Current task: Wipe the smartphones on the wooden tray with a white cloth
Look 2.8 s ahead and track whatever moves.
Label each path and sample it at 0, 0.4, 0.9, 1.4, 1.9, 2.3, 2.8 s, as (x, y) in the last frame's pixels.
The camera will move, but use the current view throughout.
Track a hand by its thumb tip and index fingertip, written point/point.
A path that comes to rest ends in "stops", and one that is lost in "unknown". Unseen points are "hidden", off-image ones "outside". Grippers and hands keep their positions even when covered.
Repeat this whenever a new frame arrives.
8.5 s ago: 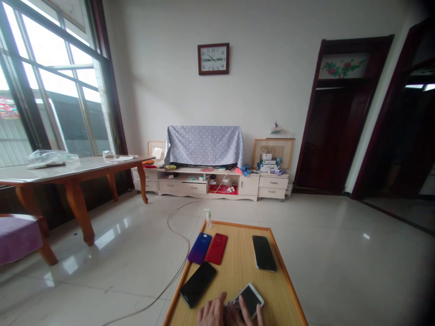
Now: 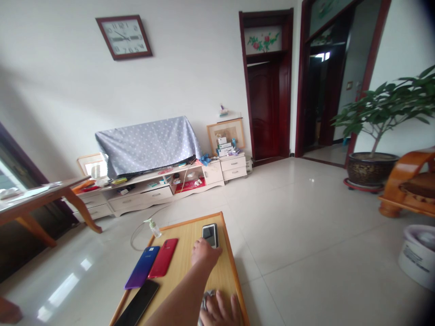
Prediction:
black smartphone: (138, 305) (138, 305) (132, 315) (138, 312) (157, 314) outside outside
white cloth: hidden (204, 307) (192, 321) outside outside outside outside
left hand: (219, 249)/(205, 243) (214, 249)/(199, 242) (150, 309)/(143, 295) outside outside outside outside

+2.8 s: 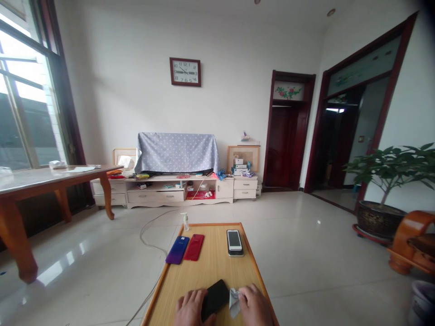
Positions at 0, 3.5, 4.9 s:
black smartphone: (212, 301) (220, 293) (220, 291)
white cloth: (235, 302) (220, 288) (227, 284)
left hand: (208, 322)/(207, 295) (209, 318)/(206, 286) (209, 316)/(207, 283)
right hand: (243, 294)/(240, 300) (218, 303)/(215, 292) (228, 296)/(223, 285)

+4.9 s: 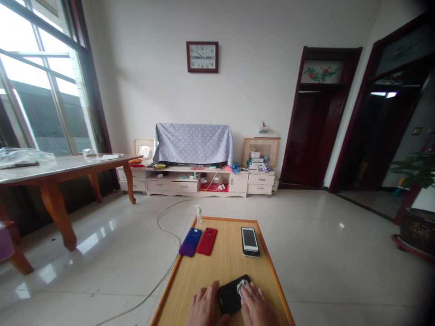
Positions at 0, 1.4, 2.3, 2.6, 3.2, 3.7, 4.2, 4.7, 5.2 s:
black smartphone: (234, 294) (233, 283) (232, 284) stops
white cloth: (242, 287) (231, 292) (226, 284) (238, 272) (233, 281) (237, 270) (234, 270) (228, 270) (239, 275)
left hand: (221, 322)/(219, 284) (223, 303)/(219, 283) (220, 303)/(218, 285) (223, 307)/(219, 285) (226, 303)/(219, 282) (225, 307)/(219, 285) (225, 307)/(218, 285) (225, 302)/(218, 285) (224, 306)/(218, 284)
right hand: (243, 301)/(237, 287) (230, 303)/(228, 294) (223, 295)/(222, 287) (235, 281)/(233, 276) (232, 288)/(229, 282) (235, 278)/(232, 273) (233, 276)/(229, 272) (227, 275)/(223, 272) (239, 286)/(236, 275)

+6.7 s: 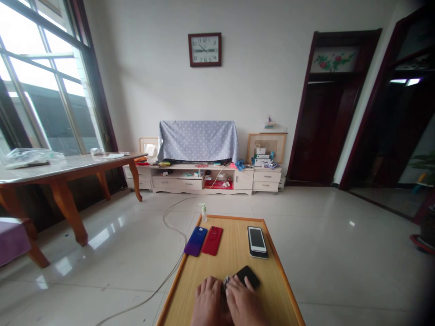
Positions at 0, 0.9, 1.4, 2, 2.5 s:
white cloth: (228, 283) hidden hidden (244, 278) (240, 274)
left hand: (229, 303)/(225, 291) (233, 309)/(226, 290) (231, 309)/(225, 289) stops

